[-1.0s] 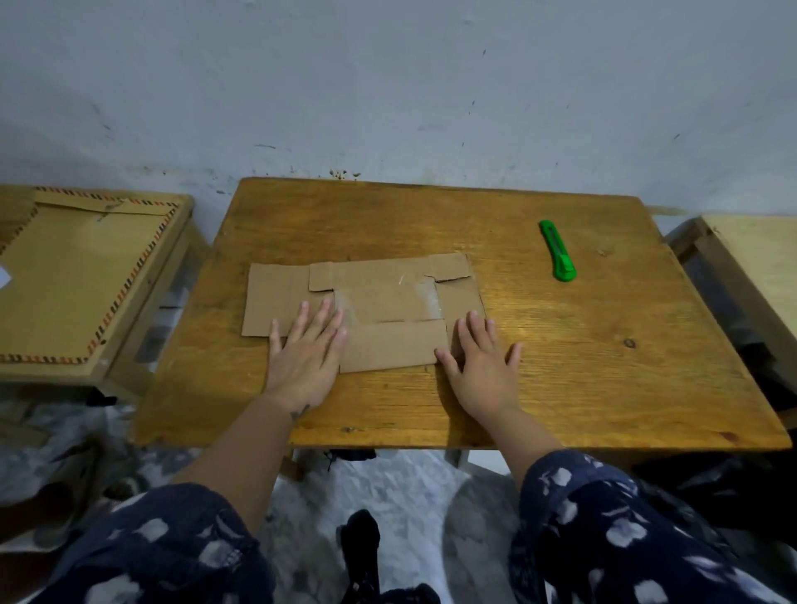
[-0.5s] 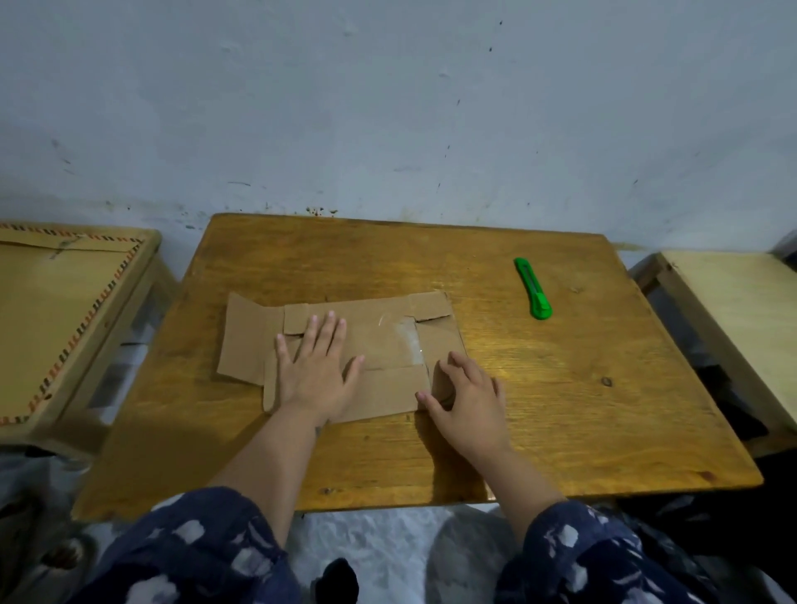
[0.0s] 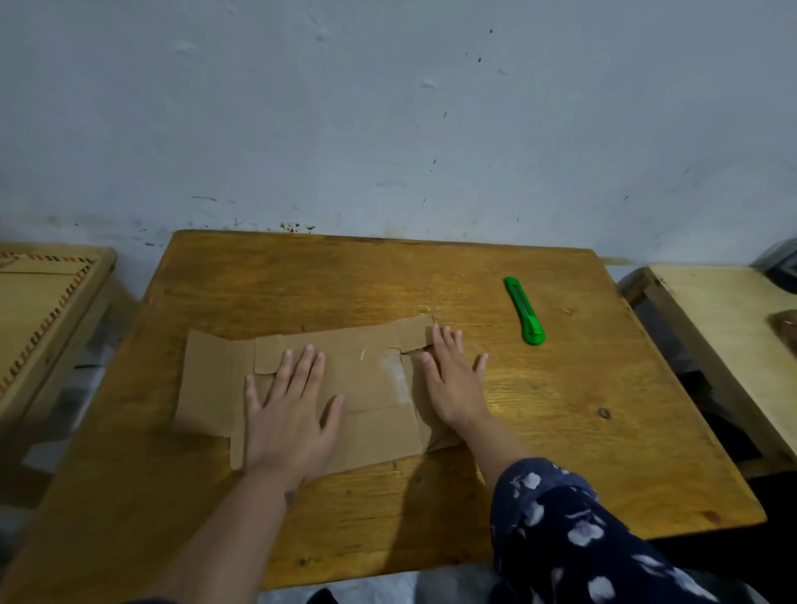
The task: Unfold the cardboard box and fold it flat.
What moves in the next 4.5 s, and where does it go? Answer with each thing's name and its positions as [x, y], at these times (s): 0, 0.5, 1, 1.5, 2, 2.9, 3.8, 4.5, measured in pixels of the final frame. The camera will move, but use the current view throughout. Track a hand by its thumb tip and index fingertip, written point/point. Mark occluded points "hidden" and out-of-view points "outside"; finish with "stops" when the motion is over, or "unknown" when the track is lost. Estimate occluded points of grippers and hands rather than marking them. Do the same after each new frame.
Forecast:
flattened brown cardboard box: [346, 396] [328, 399] [323, 398] [319, 399] [308, 402] [301, 408] [318, 402] [342, 401]
left hand: [339, 393]/[319, 347] [341, 392]/[321, 348] [322, 392]/[316, 348] [319, 390]/[317, 352] [216, 374]/[176, 329] [207, 392]/[191, 356] [264, 374]/[285, 361] [364, 401]/[334, 352]
right hand: [426, 350]/[437, 323] [378, 343]/[394, 311] [347, 367]/[355, 336] [354, 369]/[358, 331] [348, 367]/[356, 330] [336, 373]/[346, 333] [341, 373]/[347, 334] [386, 352]/[385, 323]

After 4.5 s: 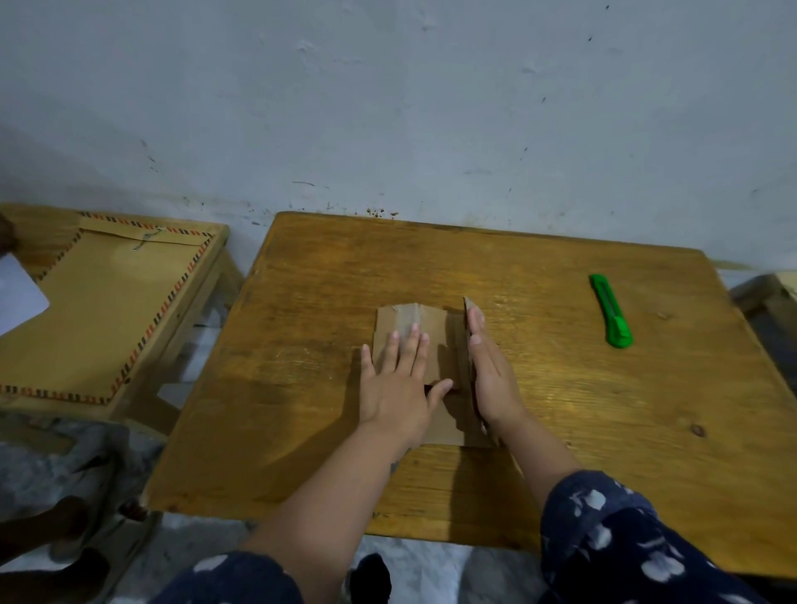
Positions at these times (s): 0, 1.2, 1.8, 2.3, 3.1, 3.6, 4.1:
flattened brown cardboard box: [427, 374] [424, 372] [441, 375] [446, 378] [445, 377] [491, 399] outside
left hand: [448, 377]/[422, 329] [392, 347]/[385, 313] [421, 349]/[417, 312] [435, 360]/[428, 322] [435, 360]/[421, 316] [484, 390]/[447, 330] outside
right hand: [474, 333]/[472, 307] [445, 357]/[448, 320] [477, 358]/[491, 313] [465, 360]/[465, 326] [472, 351]/[486, 318] [527, 375]/[541, 336] outside

